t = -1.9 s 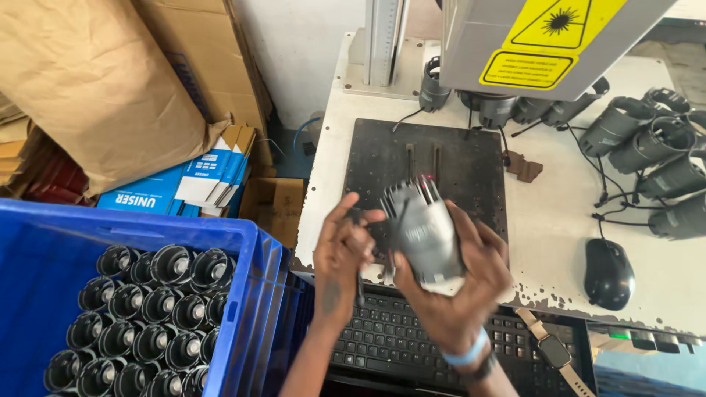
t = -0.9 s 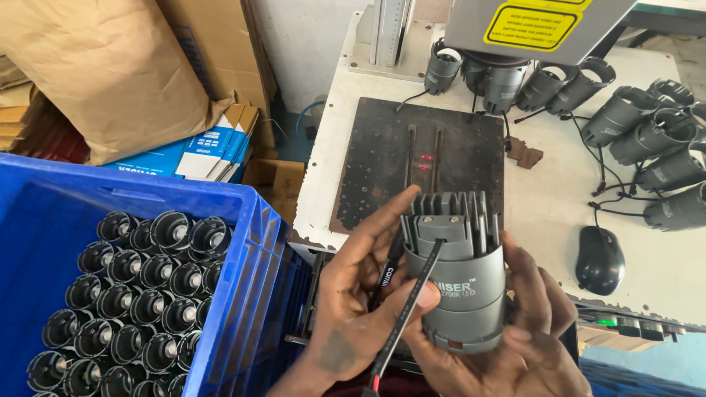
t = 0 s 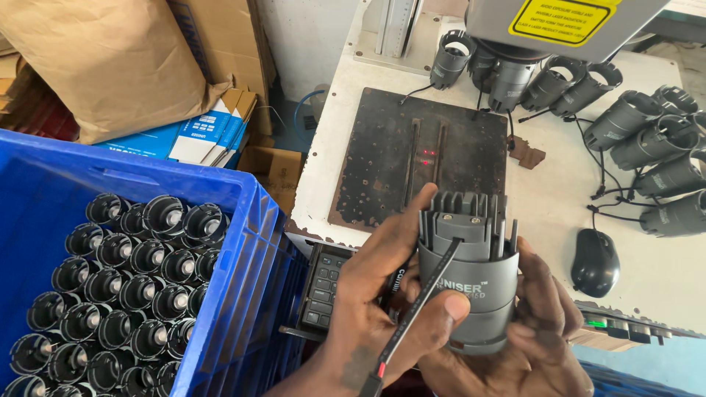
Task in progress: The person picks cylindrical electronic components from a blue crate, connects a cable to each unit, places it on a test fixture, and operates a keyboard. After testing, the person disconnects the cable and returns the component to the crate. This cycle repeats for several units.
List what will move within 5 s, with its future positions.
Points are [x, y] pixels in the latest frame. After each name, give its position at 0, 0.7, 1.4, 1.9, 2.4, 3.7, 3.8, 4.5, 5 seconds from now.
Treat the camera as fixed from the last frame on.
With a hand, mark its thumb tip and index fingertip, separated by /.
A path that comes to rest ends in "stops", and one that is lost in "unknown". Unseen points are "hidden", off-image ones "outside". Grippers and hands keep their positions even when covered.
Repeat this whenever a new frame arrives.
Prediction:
grey cylindrical lamp housing with cable: [468, 276] [424, 278] [424, 292] [425, 302] [443, 326] [445, 336] stops
black marker pen: [396, 282] hidden hidden hidden outside outside stops
left hand: [475, 297]/[428, 195] [399, 256]/[434, 236] [419, 271]/[449, 246] [414, 278]/[452, 246] [439, 314]/[462, 270] [453, 324]/[463, 291] stops
right hand: [507, 308]/[481, 248] [421, 320]/[426, 296] [437, 329]/[434, 318] [577, 327]/[578, 299] outside/[516, 394] outside outside outside outside/[522, 394]

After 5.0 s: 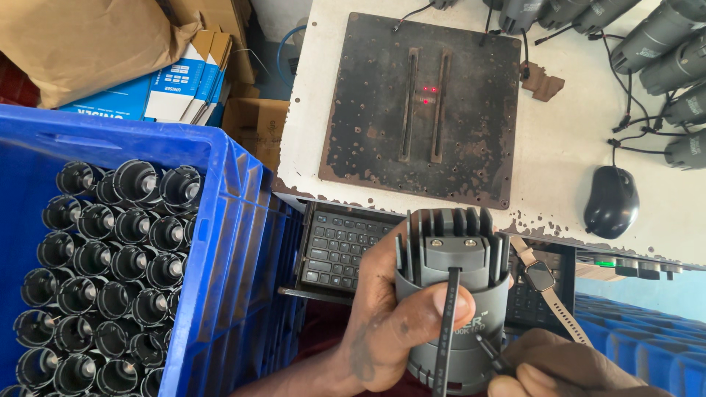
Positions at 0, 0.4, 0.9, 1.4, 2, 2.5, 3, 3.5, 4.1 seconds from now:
grey cylindrical lamp housing with cable: [456, 303] [455, 304] [449, 296] [438, 288] [407, 247] [372, 204] [383, 196] [239, 268] [131, 327]
black marker pen: [503, 364] [504, 368] [575, 326] [560, 316] [516, 288] [454, 271] [498, 243] [355, 286] [262, 358]
left hand: [462, 298]/[471, 249] [465, 296]/[476, 250] [449, 285]/[468, 246] [432, 274]/[451, 241] [387, 221]/[415, 207] [329, 215]/[351, 157] [321, 281]/[275, 194] [236, 382]/[118, 317] outside/[52, 323]
right hand: [519, 363]/[533, 349] [521, 364]/[536, 347] [485, 283]/[547, 255] [484, 304]/[529, 267] [469, 246]/[476, 227] [382, 257]/[435, 220] [411, 257]/[470, 193] [290, 320]/[316, 254] [188, 372]/[223, 318]

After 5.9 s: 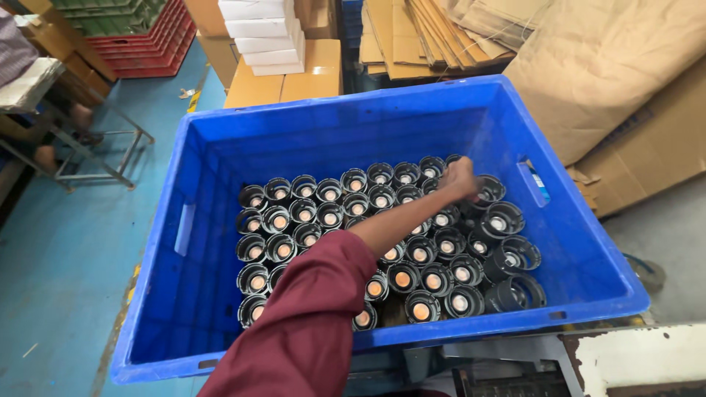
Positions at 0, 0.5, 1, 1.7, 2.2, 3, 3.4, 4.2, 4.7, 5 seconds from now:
black marker cap: hidden hidden [613, 326] outside outside outside outside hidden hidden hidden
left hand: [483, 183]/[474, 183] [488, 174]/[475, 203] [629, 298]/[668, 281] outside outside outside outside outside outside outside

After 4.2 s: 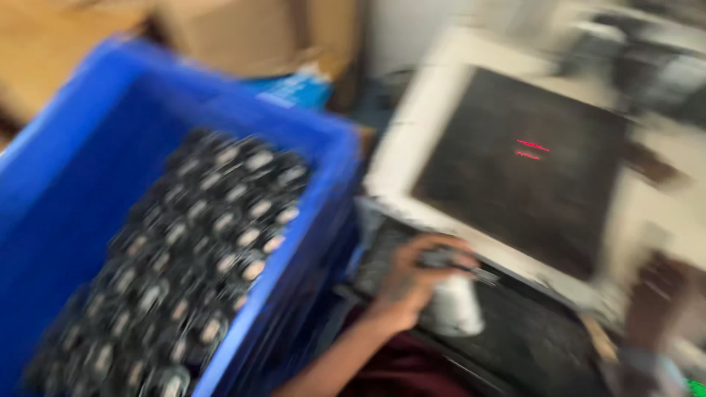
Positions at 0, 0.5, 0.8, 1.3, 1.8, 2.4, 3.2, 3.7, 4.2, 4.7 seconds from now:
grey cylindrical lamp housing with cable: [450, 293] [482, 284] [438, 276] [417, 311] [436, 342] [443, 345] [443, 345] [442, 345] [440, 342] [438, 340]
black marker pen: hidden hidden hidden [526, 388] outside outside outside outside outside outside
black marker cap: hidden hidden hidden [467, 247] [488, 281] [493, 287] [495, 290] [497, 290] stops
left hand: [458, 278]/[463, 251] [503, 289]/[502, 271] [452, 224]/[457, 232] [460, 271]/[456, 256] [501, 307]/[493, 301] [498, 313]/[490, 304] [497, 315]/[486, 308] [501, 316]/[489, 305] stops

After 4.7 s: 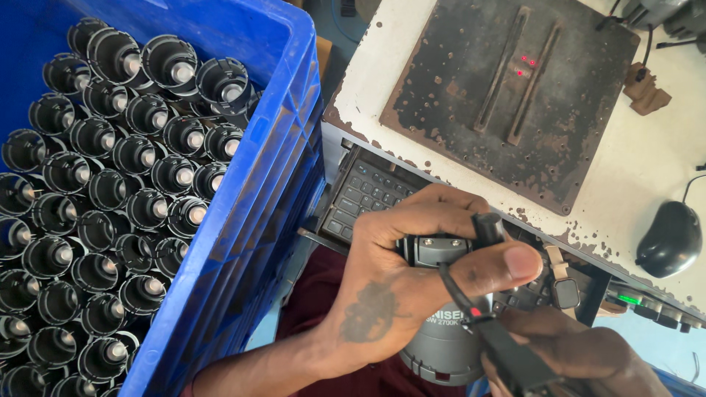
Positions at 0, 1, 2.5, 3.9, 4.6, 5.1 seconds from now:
grey cylindrical lamp housing with cable: [442, 311] [445, 310] [450, 308] [464, 288] [478, 312] [478, 315]
black marker pen: [563, 383] [564, 383] [559, 329] [587, 347] [540, 357] [546, 381]
black marker cap: [488, 229] [491, 229] [486, 222] [489, 211] [517, 233] [523, 238]
left hand: [521, 271]/[493, 262] [520, 271]/[496, 259] [507, 259]/[504, 251] [517, 232]/[508, 237] [544, 260]/[532, 260] [553, 273]/[536, 264]
right hand: [523, 344]/[510, 364] [538, 361]/[527, 338] [483, 313]/[546, 288] [584, 281]/[524, 266] [524, 350]/[564, 301] [507, 365]/[548, 356]

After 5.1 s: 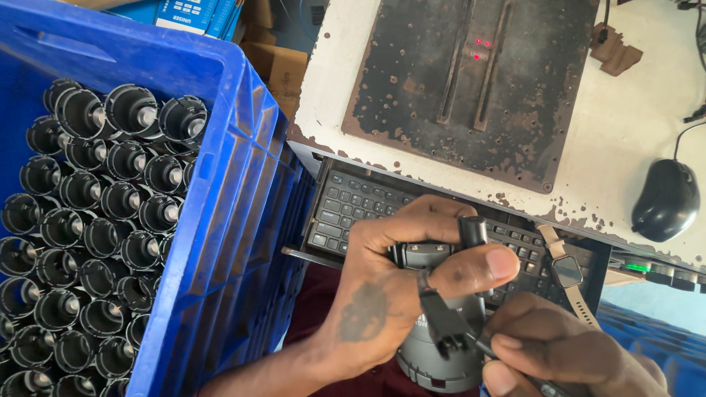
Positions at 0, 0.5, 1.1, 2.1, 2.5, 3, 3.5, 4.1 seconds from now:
grey cylindrical lamp housing with cable: [438, 319] [437, 320] [437, 320] [503, 72] [474, 67] [477, 69] [478, 63] [480, 60]
black marker pen: [524, 375] [524, 376] [525, 378] [510, 113] [486, 104] [496, 147] stops
black marker cap: [473, 234] [472, 235] [472, 236] [439, 126] [433, 104] hidden hidden hidden
left hand: [501, 268]/[493, 257] [498, 267]/[495, 258] [495, 268]/[489, 255] [408, 100]/[426, 80] [452, 114]/[446, 64] [451, 101]/[453, 55] [448, 94]/[458, 45] [448, 92]/[459, 43]
right hand: [487, 362]/[523, 349] [490, 357]/[519, 342] [476, 343]/[504, 323] [481, 81]/[521, 91] [475, 64]/[503, 72] [479, 108]/[496, 116] [471, 106]/[493, 113] [473, 104]/[491, 113]

